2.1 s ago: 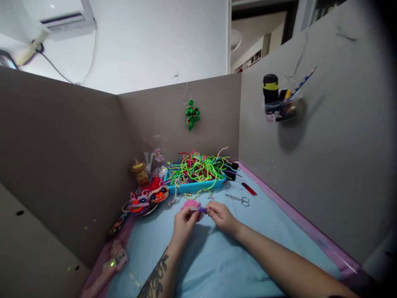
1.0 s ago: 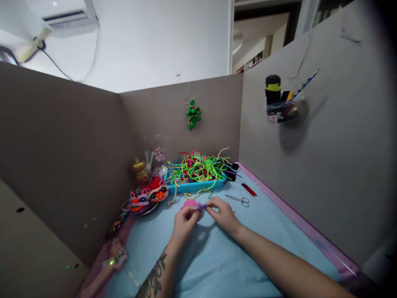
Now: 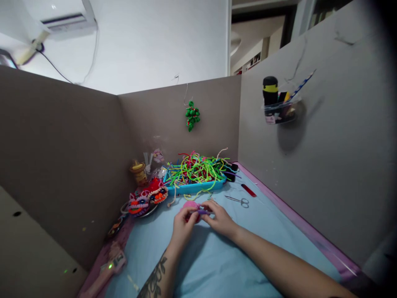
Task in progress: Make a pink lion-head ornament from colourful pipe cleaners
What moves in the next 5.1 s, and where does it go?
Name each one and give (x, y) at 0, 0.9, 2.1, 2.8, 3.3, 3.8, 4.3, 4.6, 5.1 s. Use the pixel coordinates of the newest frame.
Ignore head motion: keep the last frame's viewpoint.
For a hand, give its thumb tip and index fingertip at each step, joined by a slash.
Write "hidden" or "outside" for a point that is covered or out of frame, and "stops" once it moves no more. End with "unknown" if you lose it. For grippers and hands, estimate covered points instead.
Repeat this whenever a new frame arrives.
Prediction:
short coiled purple pipe cleaner: (203, 212) (200, 207) (201, 212) (202, 206) (200, 209) (200, 210) (202, 211) (202, 212) (195, 211)
left hand: (198, 212)/(199, 211) (198, 212)/(199, 209) (195, 212)/(197, 209) (196, 212)/(193, 202) (196, 210)/(194, 202) (196, 212)/(197, 205) (195, 210)/(197, 208) (196, 209)/(196, 210) (189, 208)/(183, 208)
right hand: (203, 215)/(200, 208) (207, 208)/(206, 210) (204, 215)/(201, 211) (207, 208)/(207, 211) (205, 212)/(205, 214) (206, 213)/(206, 215) (209, 212)/(207, 215) (209, 212)/(208, 217) (204, 216)/(201, 207)

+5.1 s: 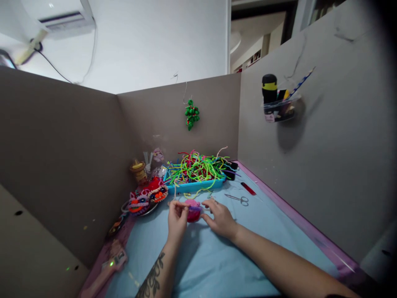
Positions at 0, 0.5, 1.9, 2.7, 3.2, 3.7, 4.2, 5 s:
short coiled purple pipe cleaner: (194, 209) (198, 207) (198, 210) (200, 211) (198, 209) (197, 210) (194, 209) (177, 210)
thin translucent white stick: (202, 210) (205, 209) (205, 211) (205, 211) (204, 210) (202, 209) (206, 204) (212, 203)
left hand: (188, 206)/(183, 206) (193, 208)/(187, 199) (191, 209)/(190, 207) (197, 213)/(199, 210) (193, 210)/(194, 207) (195, 212)/(199, 206) (193, 211)/(197, 207) (175, 201)/(175, 199)
right hand: (203, 214)/(201, 205) (205, 210)/(203, 211) (204, 211)/(203, 212) (203, 213)/(200, 209) (204, 211)/(201, 211) (205, 211)/(200, 210) (209, 205)/(206, 205) (217, 203)/(214, 201)

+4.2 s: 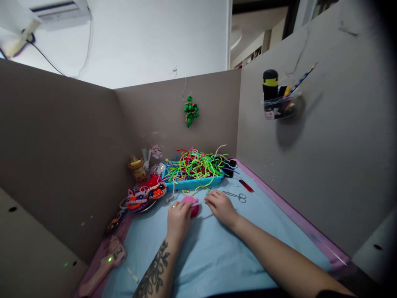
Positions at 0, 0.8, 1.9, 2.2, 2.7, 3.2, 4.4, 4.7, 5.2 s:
short coiled purple pipe cleaner: (192, 205) (175, 207) (176, 211) (174, 211) (170, 206) (172, 211) (169, 204) (174, 205) (183, 205)
long purple pipe cleaner: hidden hidden hidden hidden hidden hidden (191, 155) (177, 195) (193, 201)
left hand: (192, 208)/(195, 204) (174, 197)/(174, 196) (174, 200)/(172, 199) (173, 201)/(169, 200) (162, 200)/(167, 195) (161, 204)/(166, 200) (167, 198)/(165, 190) (172, 199)/(169, 189) (184, 202)/(184, 196)
right hand: (207, 201)/(204, 202) (215, 200)/(213, 198) (193, 195)/(188, 197) (185, 175)/(182, 177) (168, 174)/(165, 175) (171, 179)/(170, 180) (165, 139)/(168, 143) (181, 190)/(182, 191) (201, 199)/(201, 200)

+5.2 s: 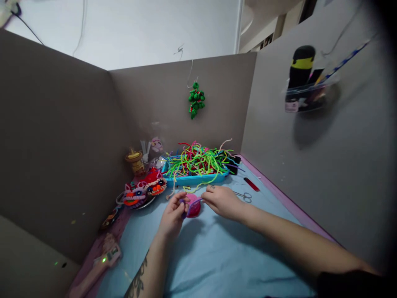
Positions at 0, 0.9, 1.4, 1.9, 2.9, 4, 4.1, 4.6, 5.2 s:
short coiled purple pipe cleaner: (185, 207) (180, 220) hidden hidden (172, 218) stops
long purple pipe cleaner: (196, 202) (193, 181) (190, 180) (191, 181) (218, 196) (224, 200) (225, 200) (226, 201) (209, 227)
thin translucent white stick: (210, 199) (210, 199) (210, 199) (214, 190) (196, 215) (191, 214) (192, 215) (198, 216) (195, 217)
left hand: (186, 203)/(186, 195) (186, 202)/(186, 206) (181, 198)/(180, 202) (179, 198)/(178, 199) (203, 214)/(206, 214) (205, 212)/(207, 212) (205, 213)/(207, 212) (203, 216)/(207, 216) (204, 216)/(209, 227)
right hand: (204, 200)/(205, 201) (220, 193)/(217, 188) (219, 203)/(216, 200) (220, 193)/(214, 192) (211, 214)/(203, 210) (209, 213)/(201, 212) (209, 213)/(202, 213) (208, 218)/(200, 211) (207, 216)/(205, 217)

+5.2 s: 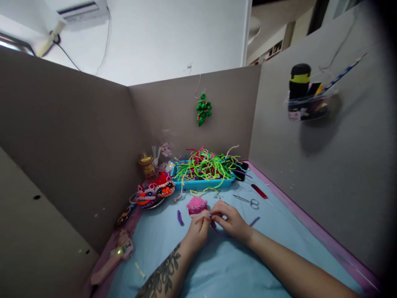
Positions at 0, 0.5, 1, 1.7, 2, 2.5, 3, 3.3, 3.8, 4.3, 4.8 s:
long purple pipe cleaner: (215, 227) (269, 232) (229, 240) (229, 241) (229, 244) (229, 238) (229, 244) (229, 245) (218, 212) (227, 237) (226, 239)
thin translucent white stick: (202, 217) (205, 214) (203, 208) (205, 214) (205, 214) (205, 211) (205, 209) (203, 209) (207, 205) (211, 201) (211, 202)
left hand: (211, 216)/(216, 227) (220, 223)/(219, 228) (217, 218)/(212, 226) (214, 214)/(214, 216) (214, 215)/(214, 216) (215, 217)/(218, 218) (217, 217)/(218, 217) (216, 218)/(217, 218) (220, 209)/(220, 208) (213, 201)/(214, 208) (215, 206)/(217, 211)
right hand: (214, 216)/(211, 217) (218, 213)/(214, 214) (216, 210)/(212, 210) (216, 214)/(212, 215) (215, 218)/(211, 215) (217, 214)/(213, 213) (218, 210)/(212, 210) (217, 211)/(210, 208) (217, 202)/(211, 201) stops

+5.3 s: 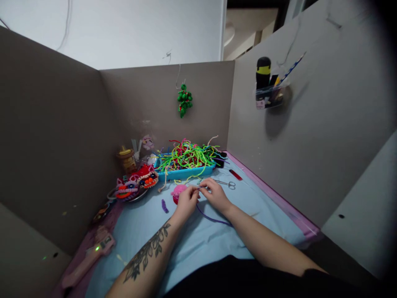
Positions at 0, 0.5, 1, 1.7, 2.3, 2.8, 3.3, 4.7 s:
long purple pipe cleaner: (210, 218) (209, 217) (207, 217) (212, 215) (210, 215) (200, 199) (188, 238) (190, 237)
left hand: (198, 191)/(200, 193) (201, 192)/(203, 192) (199, 188)/(200, 194) (201, 190)/(199, 190) (201, 188)/(202, 194) (200, 187)/(199, 188) (195, 187)/(195, 186) (200, 188)/(200, 192)

